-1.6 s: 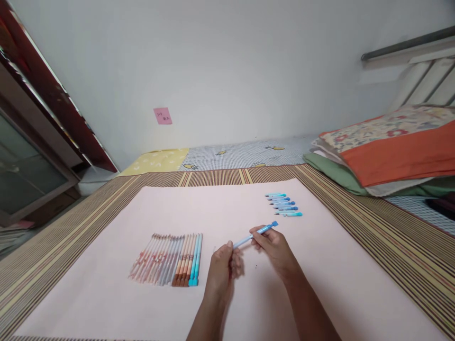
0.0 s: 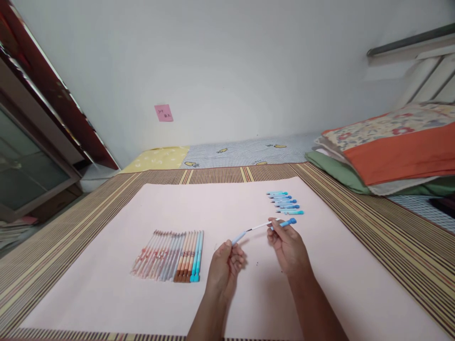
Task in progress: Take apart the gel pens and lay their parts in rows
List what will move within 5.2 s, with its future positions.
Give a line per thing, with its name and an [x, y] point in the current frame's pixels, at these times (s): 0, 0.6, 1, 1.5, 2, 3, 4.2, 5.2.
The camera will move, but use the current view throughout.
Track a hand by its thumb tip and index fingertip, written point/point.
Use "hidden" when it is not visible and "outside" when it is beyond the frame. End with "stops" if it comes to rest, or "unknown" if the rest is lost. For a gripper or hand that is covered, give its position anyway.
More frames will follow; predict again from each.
blue gel pen barrel with topper: [284, 224] [275, 225] [265, 228] [273, 231] [277, 230] [285, 225] [266, 229] [312, 218]
light blue pen front section: [238, 239] [239, 237] [243, 238] [238, 235] [237, 236] [238, 235] [244, 239] [293, 219]
white pen refill: [259, 226] [253, 234] [250, 234] [243, 230] [243, 230] [245, 230] [254, 235] [298, 220]
left hand: [233, 238]/[237, 246] [235, 237]/[236, 243] [241, 242]/[239, 242] [232, 242]/[233, 241] [235, 241]/[233, 241] [236, 241]/[234, 242] [246, 243]/[241, 240] [240, 240]/[239, 239]
right hand: [271, 220]/[270, 221] [262, 224]/[261, 226] [252, 229]/[251, 233] [268, 223]/[264, 224] [267, 224]/[266, 226] [275, 223]/[275, 222] [254, 228]/[252, 227] [297, 212]/[307, 216]

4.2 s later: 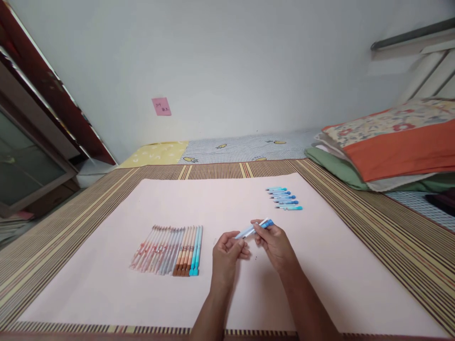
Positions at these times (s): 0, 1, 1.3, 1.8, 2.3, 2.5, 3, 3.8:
blue gel pen barrel with topper: [264, 224] [310, 213] [309, 217] [308, 224] [300, 219] [296, 215] stops
light blue pen front section: [243, 234] [291, 214] stops
white pen refill: [253, 230] [297, 215] [299, 217] [302, 220] [297, 220] [293, 216] stops
left hand: [245, 237]/[240, 235] [239, 235]/[237, 234] stops
right hand: [253, 223]/[251, 222] [296, 207]/[305, 212] unknown

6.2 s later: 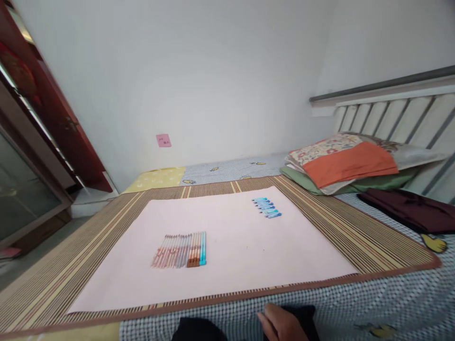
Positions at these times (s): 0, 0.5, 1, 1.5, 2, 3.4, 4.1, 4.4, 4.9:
turquoise gel pen barrel with topper: [205, 254] [205, 254] [205, 254] [208, 254] [229, 256] [255, 211] [251, 213] [252, 215] [252, 217]
right hand: [261, 314]/[268, 329] [250, 316]/[259, 333] [211, 273]/[206, 268] [211, 266]/[208, 262] [232, 257]/[233, 259] [256, 210]/[252, 213] [244, 215]/[243, 220] [245, 217]/[242, 220] [245, 218]/[243, 221]

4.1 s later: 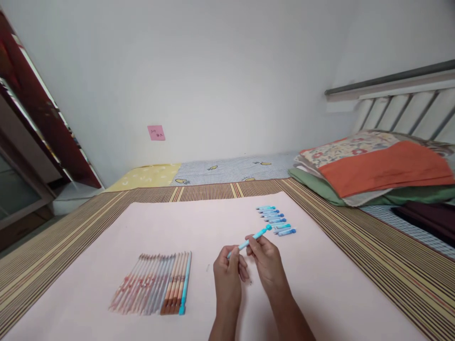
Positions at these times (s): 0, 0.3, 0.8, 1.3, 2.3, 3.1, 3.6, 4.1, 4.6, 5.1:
turquoise gel pen barrel with topper: [258, 235] [259, 237] [259, 240] [258, 241] [261, 245] [268, 248] [292, 248] [271, 248] [264, 245] [295, 241]
pale turquoise pen front section: [236, 251] [235, 249] [231, 252] [228, 254] [233, 253] [233, 257] [241, 252] [242, 251] [234, 253] [273, 244]
white pen refill: hidden hidden hidden hidden [243, 246] [247, 251] [262, 245] [249, 250] [248, 246] [275, 245]
left hand: [238, 246]/[242, 253] [233, 243]/[237, 247] [236, 246]/[235, 248] [235, 245]/[235, 251] [227, 249]/[231, 256] [236, 253]/[236, 252] [235, 252]/[235, 256] [238, 252]/[239, 249] [246, 248]/[241, 246] [245, 247]/[243, 249]
right hand: [248, 236]/[246, 242] [249, 239]/[244, 241] [248, 240]/[245, 242] [247, 242]/[244, 243] [256, 242]/[257, 240] [250, 240]/[250, 243] [272, 234]/[274, 244] [252, 238]/[258, 253] [246, 241]/[247, 245] [276, 235]/[284, 244]

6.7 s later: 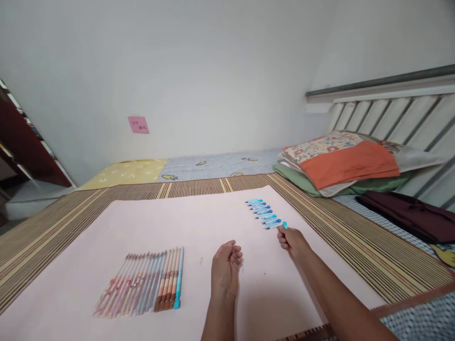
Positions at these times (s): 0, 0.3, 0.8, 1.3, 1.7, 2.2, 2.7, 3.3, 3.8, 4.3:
turquoise gel pen barrel with topper: hidden hidden [279, 230] [277, 229] [276, 228] [277, 227] [274, 227] [273, 228] stops

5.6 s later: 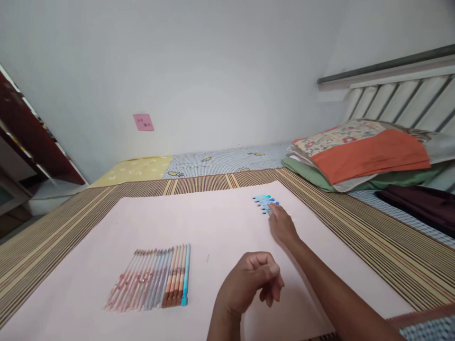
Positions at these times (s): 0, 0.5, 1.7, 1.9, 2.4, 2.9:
turquoise gel pen with topper: [187, 275] [187, 275] [231, 237] [234, 225] [238, 229] [240, 229]
left hand: [277, 260]/[276, 279] outside [226, 228]/[230, 239] [218, 230]/[217, 240] [230, 233]/[227, 232] [232, 234]/[229, 231]
right hand: [272, 211]/[267, 204] [214, 257]/[207, 259] [235, 228]/[238, 235] [251, 219]/[252, 224] [249, 220]/[246, 222] [239, 226]/[235, 227]

